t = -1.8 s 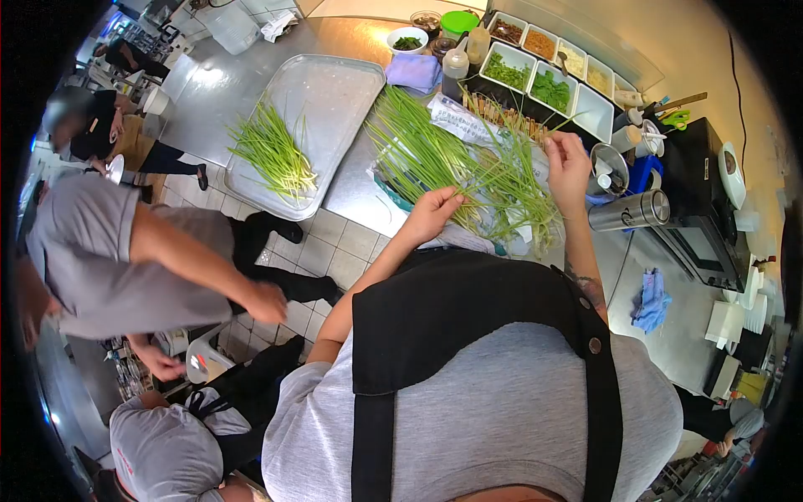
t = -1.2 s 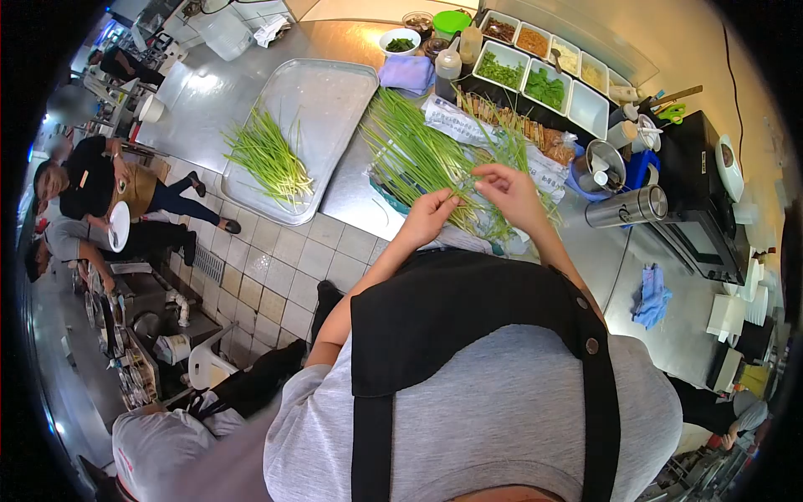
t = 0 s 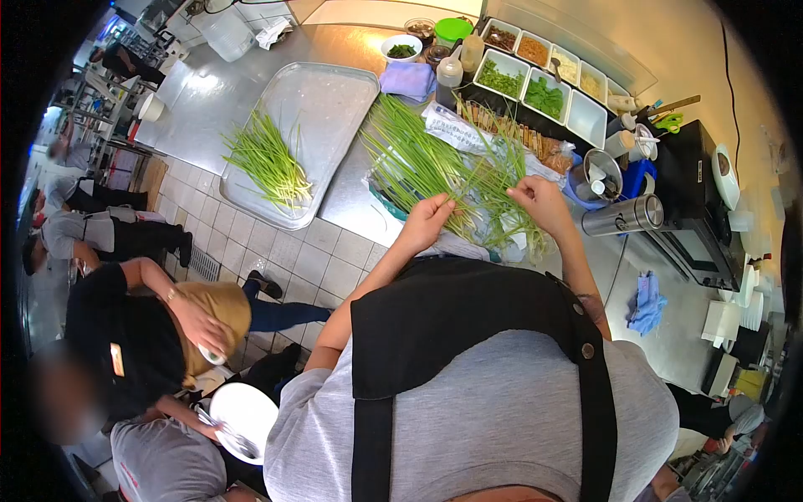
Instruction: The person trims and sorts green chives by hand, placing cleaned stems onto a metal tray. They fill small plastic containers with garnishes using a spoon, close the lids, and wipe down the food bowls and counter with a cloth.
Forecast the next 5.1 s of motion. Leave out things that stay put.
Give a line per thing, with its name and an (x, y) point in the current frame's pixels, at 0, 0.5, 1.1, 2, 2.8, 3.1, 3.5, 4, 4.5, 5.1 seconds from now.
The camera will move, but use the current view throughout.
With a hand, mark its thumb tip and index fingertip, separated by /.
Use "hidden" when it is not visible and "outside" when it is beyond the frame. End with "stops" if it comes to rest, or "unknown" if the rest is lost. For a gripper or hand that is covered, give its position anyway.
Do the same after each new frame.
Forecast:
small bunch of green chives: (483, 181) (483, 185) (486, 186) (477, 190) (266, 171) hidden hidden hidden hidden hidden
small bunch of green chives: hidden hidden hidden hidden hidden hidden hidden (435, 179) (410, 162) (415, 162)
left hand: (454, 203)/(457, 216) (457, 211)/(459, 222) (458, 212)/(457, 223) (453, 213)/(452, 224) (300, 171)/(263, 181) (295, 175)/(269, 172) (313, 171)/(274, 168) (438, 204)/(433, 196) (425, 184)/(427, 160) (432, 185)/(431, 165)
right hand: (515, 191)/(522, 190) (504, 164)/(491, 163) (516, 160)/(507, 158) (554, 149)/(554, 146) (461, 232)/(467, 215) (457, 226)/(464, 212) (460, 220)/(467, 212) (467, 194)/(466, 196) (452, 204)/(448, 198) (450, 194)/(449, 191)

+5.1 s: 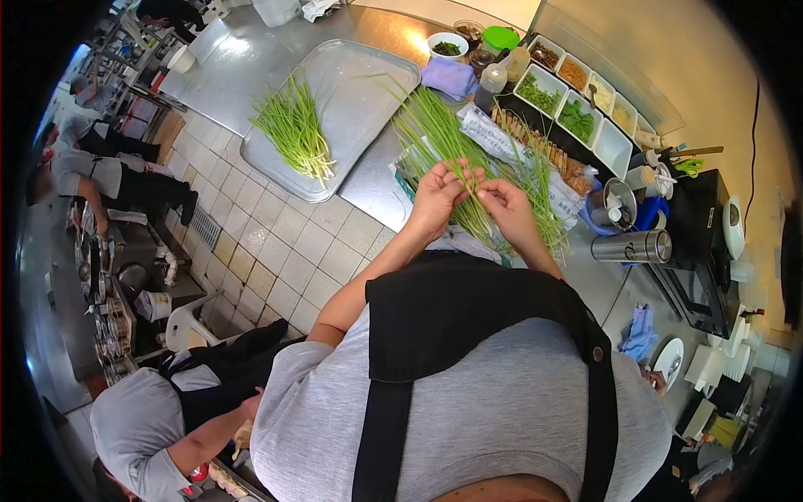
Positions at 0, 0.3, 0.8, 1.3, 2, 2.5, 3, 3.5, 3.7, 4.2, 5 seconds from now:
small bunch of green chives: (452, 157) (451, 153) (429, 141) (503, 160) (498, 156) (512, 171) (534, 189) (530, 184) (530, 189) (322, 113) hidden
left hand: (464, 182)/(467, 162) (468, 180)/(469, 170) (452, 169)/(456, 159) (481, 203)/(493, 198) (474, 192)/(485, 187) (484, 200)/(496, 196) (493, 213)/(503, 215) (489, 209)/(500, 215) (487, 213)/(497, 220) (341, 139)/(331, 130) (373, 152)/(343, 141)
right hand: (480, 193)/(479, 191) (474, 192)/(478, 193) (559, 215)/(565, 211) (540, 140)/(528, 134) (594, 156)/(592, 155) (525, 181)/(524, 175) (545, 178)/(539, 176) (549, 169)/(538, 167) (554, 170)/(553, 170) (503, 212)/(512, 203) (498, 221)/(498, 217)

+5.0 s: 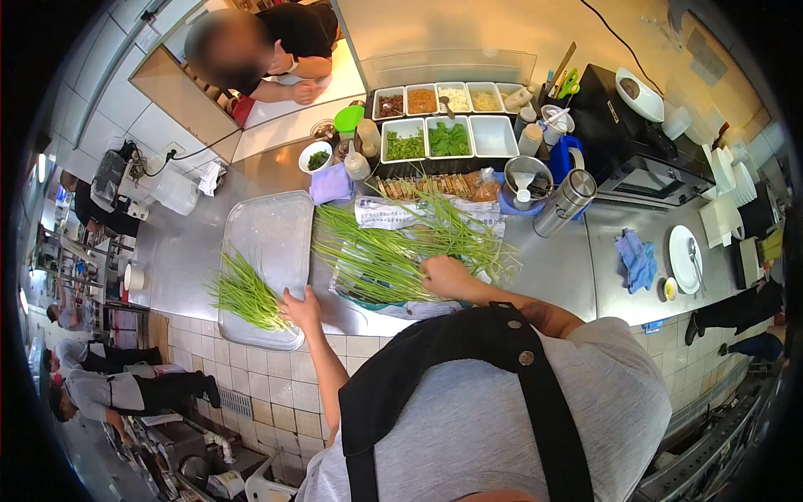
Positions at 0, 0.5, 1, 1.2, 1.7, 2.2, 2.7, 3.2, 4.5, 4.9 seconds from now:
small bunch of green chives: (391, 257) (375, 258) (360, 258) (364, 261) (383, 265) (422, 259) (384, 246) (374, 241) (370, 216) (371, 218)
left hand: (310, 287)/(284, 292) (392, 270)/(402, 269) (385, 275)/(377, 256) (383, 275)/(375, 258) (398, 274)/(396, 268) (444, 271)/(444, 262) (395, 248)/(395, 239) (378, 247)/(381, 237) (387, 233)/(386, 218) (389, 247)/(396, 233)
right hand: (432, 279)/(431, 274) (414, 276)/(415, 283) (407, 290)/(411, 298) (406, 281)/(406, 286) (425, 287)/(428, 287) (471, 292)/(471, 291) (475, 283)/(475, 281) (432, 267)/(433, 265) (422, 270)/(423, 270) (429, 267)/(425, 265)

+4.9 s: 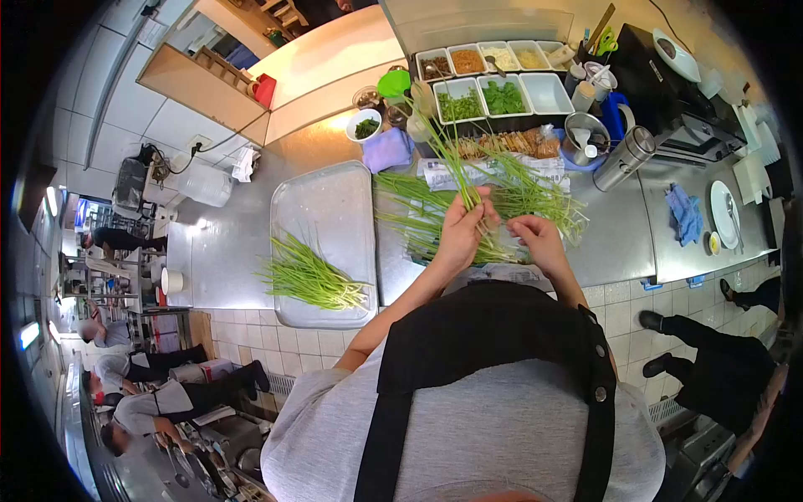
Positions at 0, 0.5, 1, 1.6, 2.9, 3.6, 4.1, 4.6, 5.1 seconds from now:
small bunch of green chives: (459, 178) (495, 174) (517, 176) (509, 179) (455, 193) (461, 221) (404, 259) (387, 316) (307, 303)
left hand: (482, 206)/(487, 192) (491, 221)/(502, 209) (495, 226)/(507, 216) (485, 219)/(494, 217) (438, 220)/(449, 228) (436, 254)/(445, 262) (404, 287)/(418, 289) (401, 330)/(410, 323) (326, 294)/(327, 293)
right hand: (516, 225)/(510, 224) (542, 156)/(524, 151) (552, 143)/(543, 142) (536, 137)/(531, 133) (578, 168)/(575, 162) (485, 188)/(484, 186) (532, 235)/(549, 222) (424, 363)/(423, 363) (464, 313)/(464, 309)

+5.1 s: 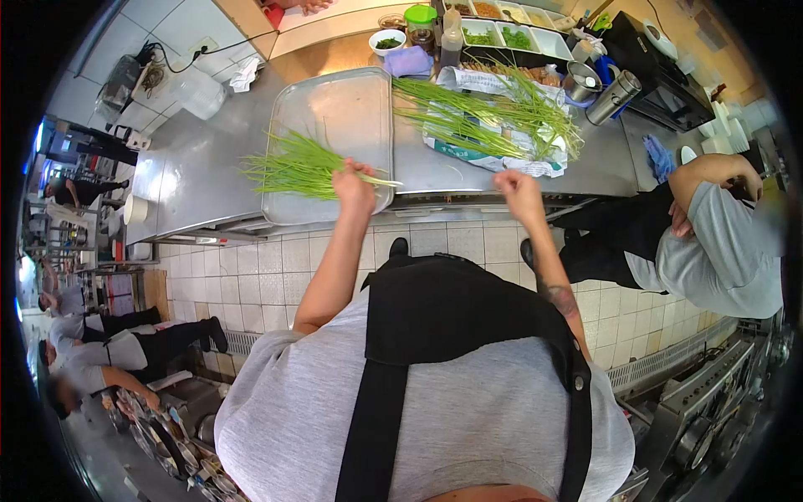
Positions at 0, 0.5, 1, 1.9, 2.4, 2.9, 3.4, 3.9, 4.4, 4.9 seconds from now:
small bunch of green chives: (324, 171) (303, 165) hidden hidden hidden hidden hidden hidden hidden hidden
few green chive stems: hidden (460, 126) (447, 102) (396, 86) (431, 91) (440, 82) (418, 83) (424, 95) (303, 163) hidden
left hand: (349, 160)/(348, 160) (324, 161)/(325, 163) (444, 116)/(450, 118) (428, 85)/(427, 86) (443, 118)/(443, 111) (432, 112)/(434, 118) (417, 110)/(426, 115) (418, 118)/(425, 121) (313, 159)/(306, 158) (371, 141)/(371, 133)
right hand: (499, 179)/(497, 178) (487, 142)/(491, 139) (460, 113)/(460, 115) (561, 87)/(559, 89) (457, 85)/(457, 82) (457, 69)/(454, 72) (532, 104)/(539, 99) (470, 83)/(468, 84) (503, 145)/(504, 139) (502, 119)/(504, 117)

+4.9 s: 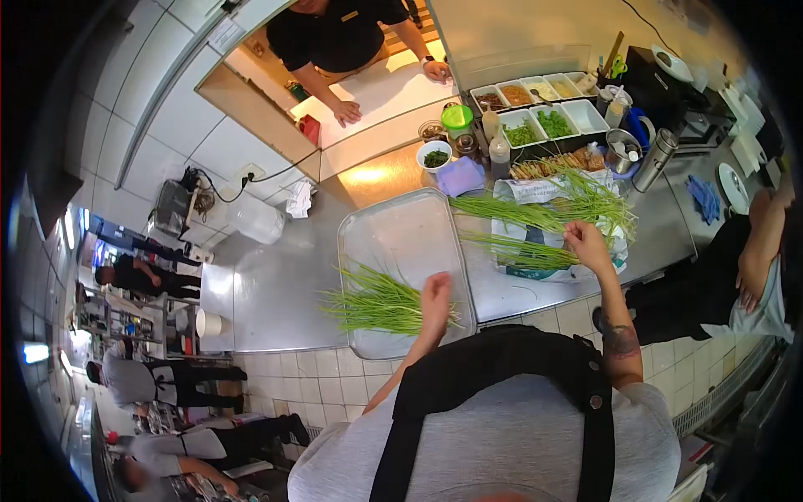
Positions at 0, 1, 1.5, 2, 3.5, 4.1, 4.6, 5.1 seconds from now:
single green chive stalk: (537, 221) (516, 239) (521, 238) hidden (521, 324) stops
left hand: (448, 285)/(445, 275) (512, 232)/(523, 233) (520, 245)/(527, 244) (506, 247)/(517, 256) (528, 298)/(532, 288) (536, 310)/(553, 296) (518, 299)/(533, 279) (531, 297)/(542, 278)
right hand: (566, 237)/(567, 234) (531, 263)/(537, 249) (537, 256)/(532, 258) (539, 262)/(534, 265) (619, 364)/(610, 373) (536, 366)/(532, 369) (500, 337)/(499, 340) (500, 328)/(499, 332)

